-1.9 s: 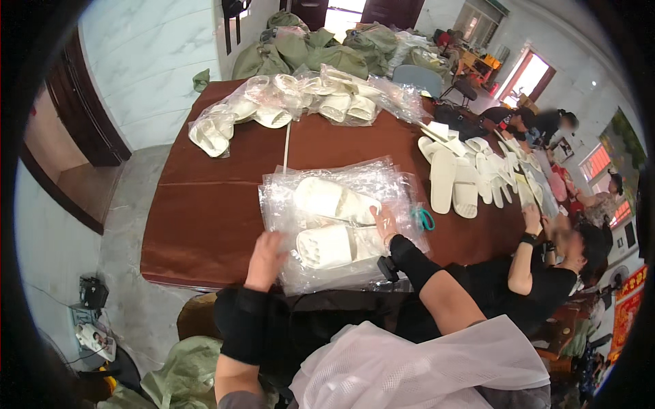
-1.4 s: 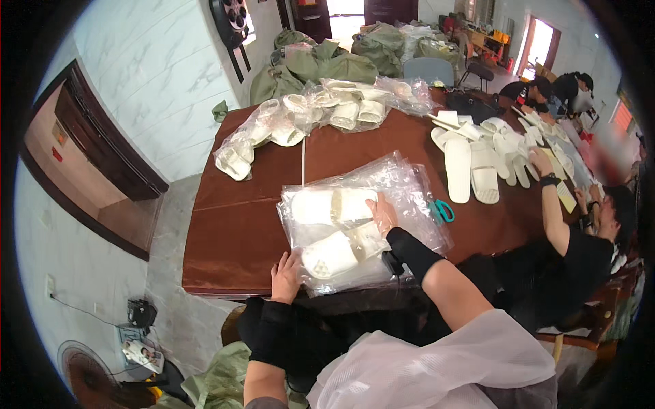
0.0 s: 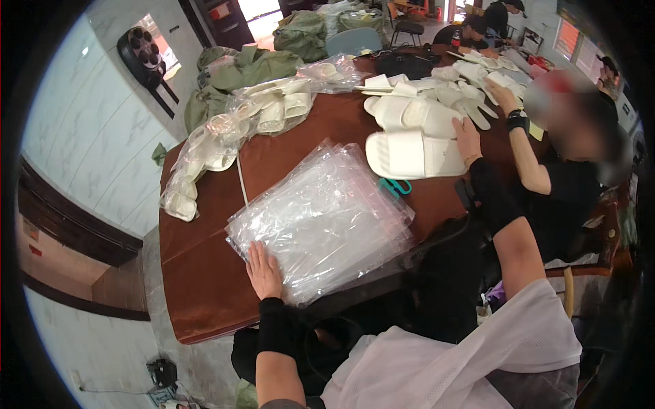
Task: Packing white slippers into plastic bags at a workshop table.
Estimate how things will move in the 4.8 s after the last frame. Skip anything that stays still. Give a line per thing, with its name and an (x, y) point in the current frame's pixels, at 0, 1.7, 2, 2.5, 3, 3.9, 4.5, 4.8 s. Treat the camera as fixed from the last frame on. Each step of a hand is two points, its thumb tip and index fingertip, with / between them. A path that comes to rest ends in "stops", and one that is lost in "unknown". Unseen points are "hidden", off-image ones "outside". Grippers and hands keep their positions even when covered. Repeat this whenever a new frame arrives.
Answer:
pair of white slippers: (418, 138) (334, 219) (339, 200) (417, 109) stops
pair of white slippers: (181, 196) (181, 196) (181, 196) (181, 196) (181, 196) (184, 195) (168, 269) (178, 265)
clear plastic bag: (182, 192) (182, 192) (182, 192) (182, 192) (182, 192) (186, 192) (170, 265) (161, 257)
right hand: (452, 120)/(458, 123) (369, 212)/(355, 174) (380, 195)/(370, 158) (418, 136)/(437, 121) (373, 238)/(351, 210) (378, 236)/(363, 211) (370, 236)/(352, 212) (371, 234)/(354, 209)

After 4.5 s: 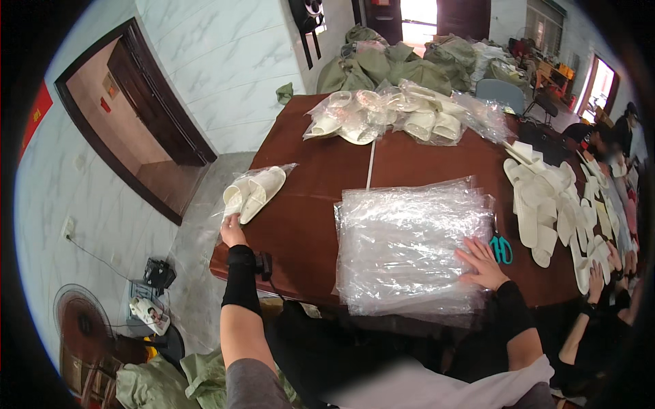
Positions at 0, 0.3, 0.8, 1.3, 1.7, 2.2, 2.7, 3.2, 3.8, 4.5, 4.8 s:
pair of white slippers: (253, 192) (294, 201) (487, 237) (421, 241) (434, 243) (470, 243) (420, 278) (396, 276) (385, 272) (394, 273) (403, 263)
clear plastic bag: (256, 190) (272, 180) (449, 210) (391, 239) (403, 236) (408, 216) (396, 258) (408, 261) (398, 268) (411, 266) (423, 255)
left hand: (235, 209)/(236, 210) (240, 138)/(257, 131) (386, 153)/(410, 148) (336, 264)/(346, 261) (348, 214)/(368, 217) (411, 111)/(422, 123) (393, 200)/(402, 166) (329, 245)/(327, 237) (335, 256)/(339, 245) (344, 255)/(344, 243) (342, 255)/(342, 243)
right hand: (463, 282)/(460, 252) (464, 281)/(464, 251) (455, 276)/(456, 248) (455, 276)/(456, 247) (455, 276)/(456, 248) (452, 274)/(452, 246) (452, 275)/(452, 245) (481, 242)/(478, 236) (419, 274)/(416, 252) (425, 274)/(417, 254) (442, 267)/(439, 241)

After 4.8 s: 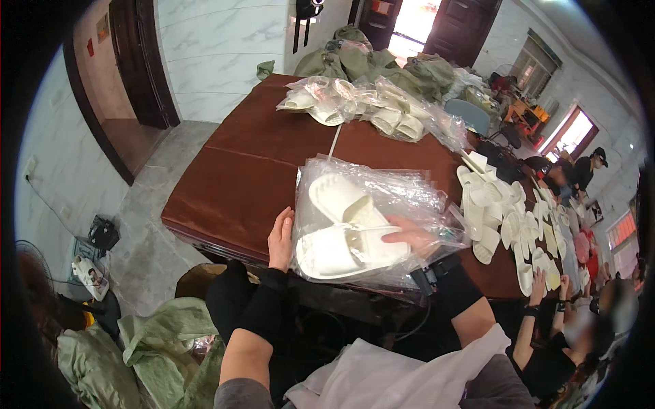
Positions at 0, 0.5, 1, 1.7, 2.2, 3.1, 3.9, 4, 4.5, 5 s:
pair of white slippers: (350, 230) (357, 205) (357, 219) (466, 228) (418, 227) (380, 238) (488, 180) stops
clear plastic bag: (368, 228) (360, 209) (362, 223) stops
left hand: (290, 220)/(290, 210) (317, 246)/(317, 230) (310, 194)/(316, 183) (323, 220)/(322, 199) (310, 214)/(313, 197) (319, 223)/(310, 199) unknown
right hand: (386, 241)/(384, 219) (408, 225)/(398, 207) (398, 238)/(380, 224) (489, 252)/(488, 237) (439, 257)/(446, 250) (410, 254)/(411, 255) (438, 254)/(442, 245) (392, 314)/(385, 304) outside outside

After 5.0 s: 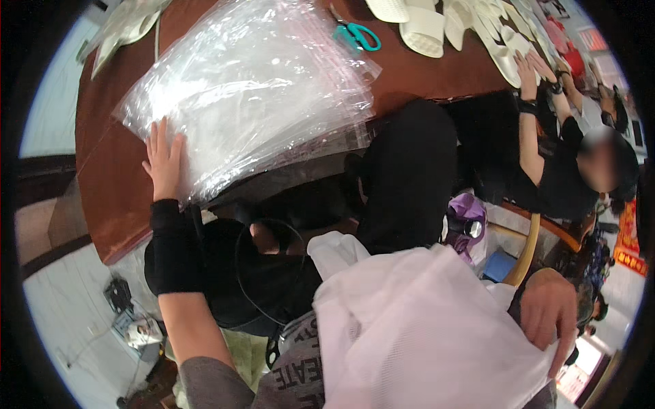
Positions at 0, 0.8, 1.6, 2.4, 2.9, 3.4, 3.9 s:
pair of white slippers: (111, 38) (111, 38) (111, 38) (111, 38) (111, 38) (111, 38) (113, 19)
clear plastic bag: (111, 36) (111, 36) (111, 36) (111, 36) (111, 36) (111, 36) (116, 16)
left hand: (178, 137)/(163, 120) (150, 166)/(149, 146) (199, 161)/(183, 137) (204, 140)/(183, 116) (205, 145)/(181, 126) (110, 53)/(117, 51) unknown
right hand: (556, 343)/(549, 368) (561, 265)/(560, 235) (561, 249)/(535, 144) (264, 93)/(251, 39) (247, 78)/(227, 54) (258, 89)/(243, 66) (257, 91)/(244, 66)

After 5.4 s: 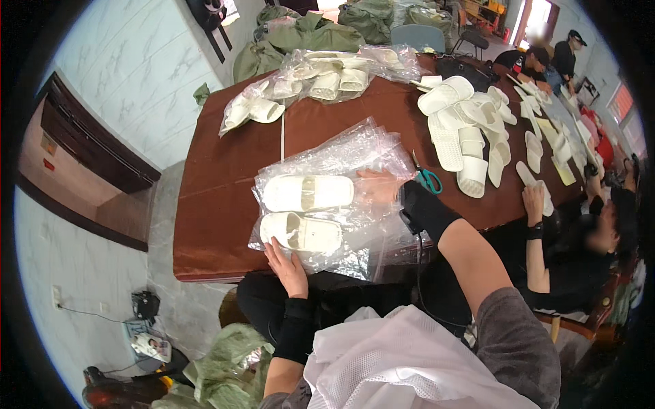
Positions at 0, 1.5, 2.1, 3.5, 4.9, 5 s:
pair of white slippers: (304, 212) (305, 213) (314, 182) (388, 192) hidden hidden
clear plastic bag: (325, 217) (326, 226) (336, 201) stops
left hand: (293, 253)/(273, 238) (293, 255)/(268, 245) (297, 251)/(280, 239) (307, 211)/(298, 193) (275, 186)/(274, 185) (268, 179)/(268, 178)
right hand: (365, 198)/(358, 185) (340, 236)/(326, 223) (337, 185)/(329, 178) (401, 198)/(394, 194) (379, 213)/(379, 189) (379, 214)/(378, 190)

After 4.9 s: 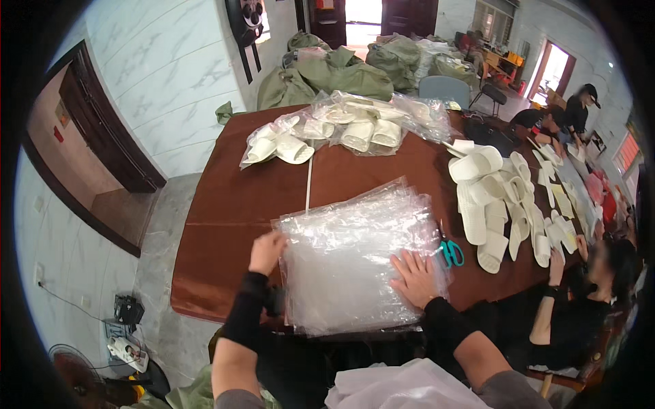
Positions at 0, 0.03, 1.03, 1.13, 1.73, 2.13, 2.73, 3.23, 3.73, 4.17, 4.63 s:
bagged pair of white slippers: (266, 141) (266, 141) (234, 209) (223, 233) (229, 237) (224, 243) (262, 273) (377, 233) (375, 231) (355, 270) (360, 268)
left hand: (286, 240)/(285, 238) (280, 231)/(278, 229) (202, 247)/(212, 252) (191, 267)/(194, 276) (204, 258)/(210, 259) (208, 271)/(209, 263) (194, 309)/(213, 291) (303, 277)/(299, 264) (334, 255)/(333, 254) (293, 285)/(281, 270) (299, 276)/(293, 262)

